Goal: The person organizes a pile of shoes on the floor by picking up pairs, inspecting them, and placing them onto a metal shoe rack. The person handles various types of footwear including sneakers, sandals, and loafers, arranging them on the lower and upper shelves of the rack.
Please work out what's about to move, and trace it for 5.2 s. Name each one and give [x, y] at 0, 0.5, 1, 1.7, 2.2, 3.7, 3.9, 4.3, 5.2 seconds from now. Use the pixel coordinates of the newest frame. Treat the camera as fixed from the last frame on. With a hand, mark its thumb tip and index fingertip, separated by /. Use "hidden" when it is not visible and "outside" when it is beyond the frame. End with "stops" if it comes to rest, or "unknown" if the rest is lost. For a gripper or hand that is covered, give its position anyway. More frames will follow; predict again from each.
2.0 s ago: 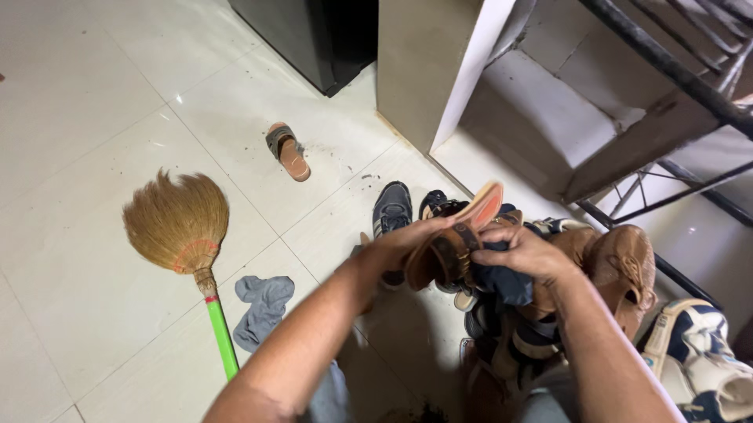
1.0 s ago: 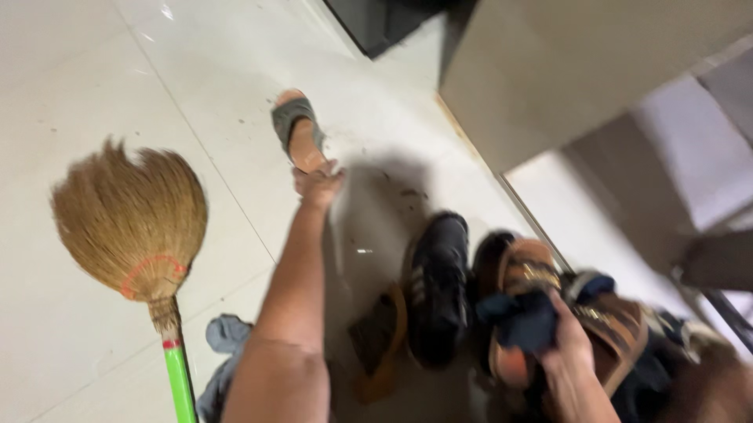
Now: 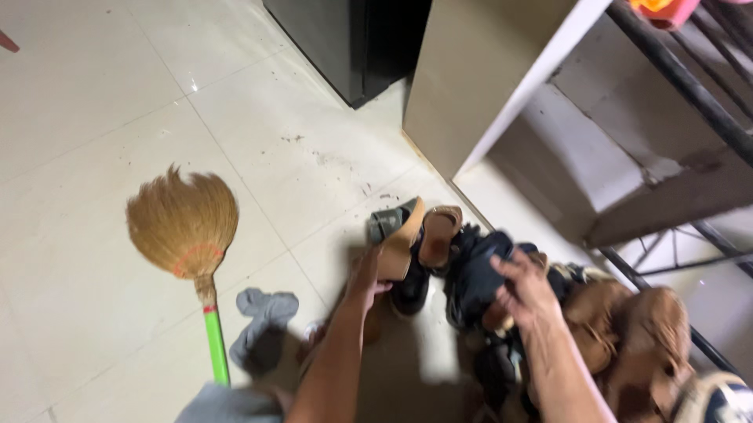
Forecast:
green-strapped tan wedge sandal: [397, 237] [457, 360] [501, 412] outside [568, 361] [617, 393] [618, 384] [540, 296] [552, 313]
dark navy cloth: [476, 276] [489, 331] [528, 336] [585, 378] [612, 290] [590, 329] [599, 304] [548, 353] [553, 396]
left hand: [384, 260]/[381, 250] [448, 295]/[430, 321] [468, 335]/[448, 342] [515, 405]/[522, 384] [499, 302]/[512, 318] [548, 364]/[543, 337] [544, 342]/[543, 332] [488, 262]/[507, 282] [509, 281]/[519, 296]
right hand: [498, 259]/[502, 247] [491, 325]/[486, 299] [521, 309]/[512, 287] [543, 336]/[549, 313] [591, 300]/[594, 280] [594, 262]/[590, 247] [598, 266]/[584, 258] [559, 312]/[532, 302] [551, 338]/[542, 297]

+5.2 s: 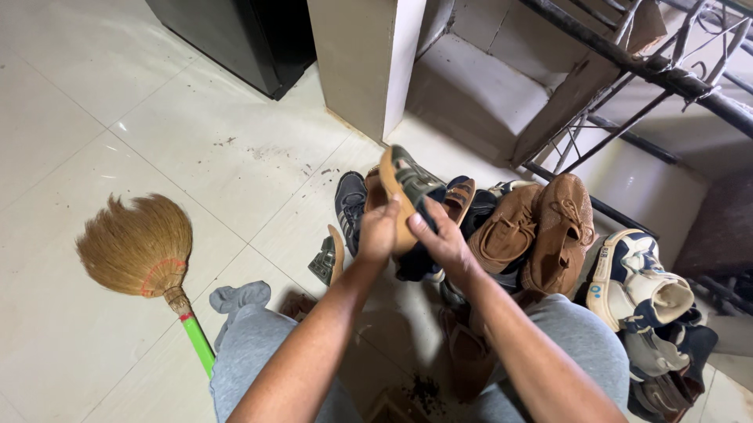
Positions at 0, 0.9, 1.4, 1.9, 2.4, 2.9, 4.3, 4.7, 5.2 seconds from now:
green-strapped tan wedge sandal: [406, 197] [380, 183] [434, 207] [413, 242] [393, 230] [390, 249] hidden [391, 250] [391, 250]
dark navy cloth: [419, 256] [418, 223] [465, 206] [448, 240] [398, 301] stops
pair of brown suede lace-up shoes: [537, 231] [537, 231] [537, 231] [537, 231] [537, 231] [534, 222] [440, 158] [479, 106] [475, 101]
left hand: [396, 198]/[409, 210] [356, 189]/[381, 188] [412, 211]/[439, 214] [385, 239]/[409, 251] [377, 223]/[390, 232] [388, 238]/[377, 234] [415, 148]/[415, 149] [429, 191]/[425, 191] [438, 196]/[435, 191]
right hand: [415, 219]/[413, 197] [446, 236]/[433, 212] [478, 193]/[479, 171] [466, 195]/[449, 191] [466, 229]/[468, 220] [525, 296]/[527, 249] [452, 176]/[449, 164] [494, 113]/[501, 98] [464, 136]/[471, 122]

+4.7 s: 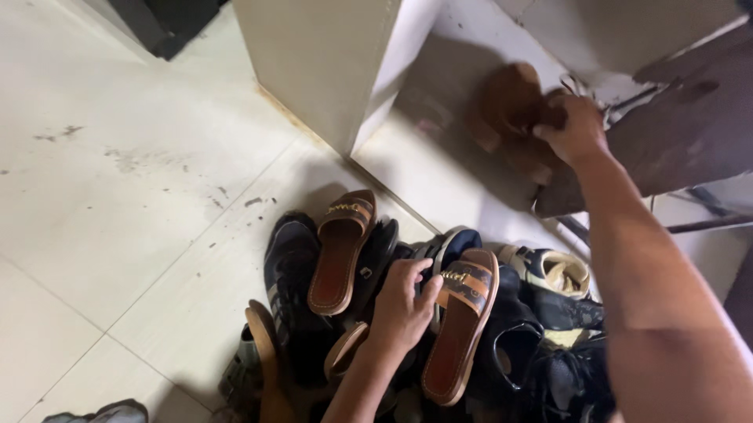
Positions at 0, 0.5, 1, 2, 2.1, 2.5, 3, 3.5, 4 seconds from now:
pair of brown suede lace-up shoes: [518, 118] [515, 109] [513, 107] [556, 112] stops
cream and navy sneaker: outside outside outside outside outside outside outside outside [537, 389]
dark sneaker with white stripes: [565, 382] [565, 382] [565, 382] [565, 382] [565, 382] [565, 382] [550, 384] [604, 345] [538, 238]
left hand: [438, 275]/[427, 261] [451, 282]/[444, 264] [437, 284]/[430, 265] [529, 379]/[514, 320] [506, 374]/[505, 318] [470, 384]/[469, 329] outside/[534, 413] outside/[565, 415] [520, 358]/[523, 339]
right hand: [537, 131]/[553, 109] [487, 159]/[498, 136] [478, 168]/[460, 136] [643, 350]/[641, 323] [674, 378]/[678, 350] outside outside outside outside/[564, 415]

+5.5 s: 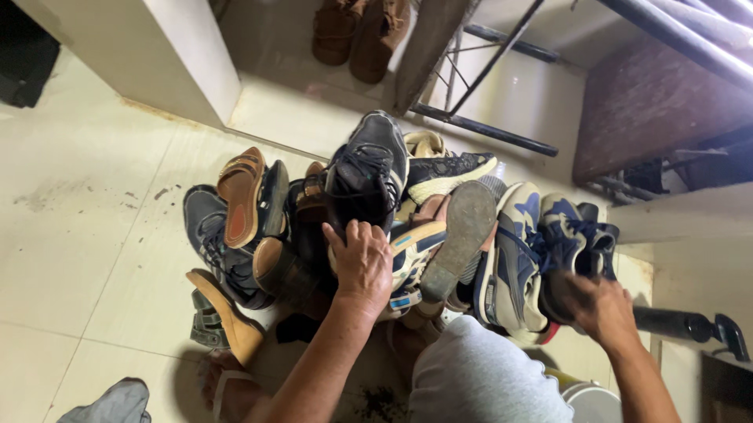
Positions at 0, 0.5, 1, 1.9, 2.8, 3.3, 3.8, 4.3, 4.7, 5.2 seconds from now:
dark sneaker with white stripes: [367, 176] [367, 186] [348, 180] [276, 171] [276, 171] [296, 163] [284, 142] [287, 139] [281, 143] [270, 146]
pair of blue and gray sneakers: [541, 261] [542, 261] [507, 160] [278, 104] [273, 94] [287, 76] [310, 20] outside outside outside
left hand: [382, 251]/[372, 235] [383, 256]/[377, 241] [363, 195]/[356, 174] [291, 155]/[280, 136] [292, 143]/[280, 121] [348, 195]/[325, 158] [340, 191]/[324, 144] [349, 181]/[329, 139] [343, 177]/[323, 133] [328, 188]/[303, 132]
right hand: [563, 302]/[567, 276] [540, 336]/[543, 321] [525, 226]/[546, 214] [332, 143]/[319, 118] [306, 156]/[302, 130] [298, 107]/[311, 84] [334, 70]/[354, 38] outside [315, 89]/[316, 67] [432, 160]/[433, 152]

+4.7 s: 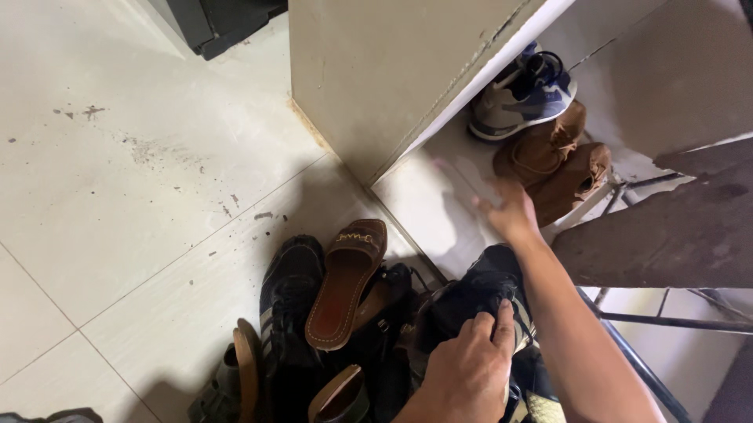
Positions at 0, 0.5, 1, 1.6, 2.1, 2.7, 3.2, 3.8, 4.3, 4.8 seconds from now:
dark sneaker with white stripes: [476, 317] [482, 338] [456, 371] outside outside outside outside outside stops
black slip-on sneaker with white sole: outside outside outside outside outside outside outside outside [612, 417] outside
left hand: [499, 375]/[501, 301] [482, 387]/[493, 300] [475, 399]/[467, 342] outside/[514, 385] outside outside outside outside/[563, 395] outside/[539, 382] outside/[563, 414]
right hand: [479, 203]/[492, 180] [567, 367]/[566, 352] outside outside outside outside outside outside outside outside

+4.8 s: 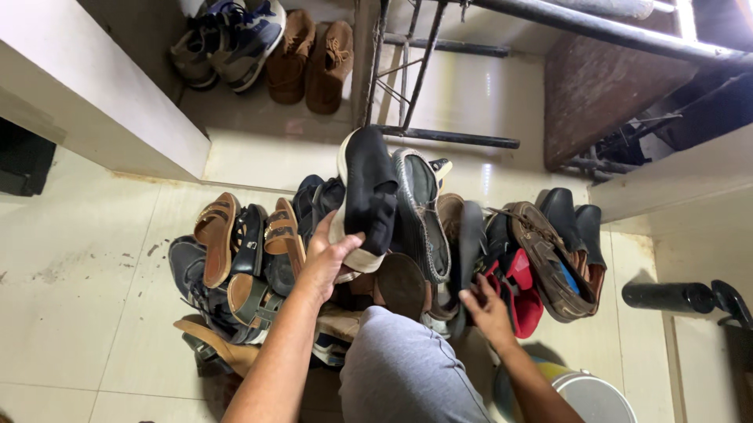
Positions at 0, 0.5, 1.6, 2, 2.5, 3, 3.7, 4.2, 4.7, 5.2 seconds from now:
dark sneaker with white stripes: [329, 202] [329, 202] [329, 202] [329, 202] [329, 202] [329, 202] [329, 202] [329, 202] [329, 202] [362, 189]
black slip-on sneaker with white sole: [367, 197] [409, 240] [407, 213] [407, 213] [407, 213] [407, 213] [407, 213] [407, 213] [407, 213] [405, 235]
pair of black and red high-top sneakers: [508, 280] [501, 292] [587, 324] [497, 195] outside outside outside outside outside outside
left hand: [360, 238]/[343, 207] [402, 290]/[381, 246] [477, 280]/[465, 251] [450, 249]/[436, 243] [280, 96]/[294, 81] [316, 130]/[316, 117] [316, 138]/[319, 125] [303, 125]/[315, 112] [347, 166]/[347, 145] [367, 243]/[377, 232]
right hand: [464, 295]/[478, 274] [473, 340]/[482, 301] [602, 331]/[610, 314] [568, 255]/[592, 236] outside unknown

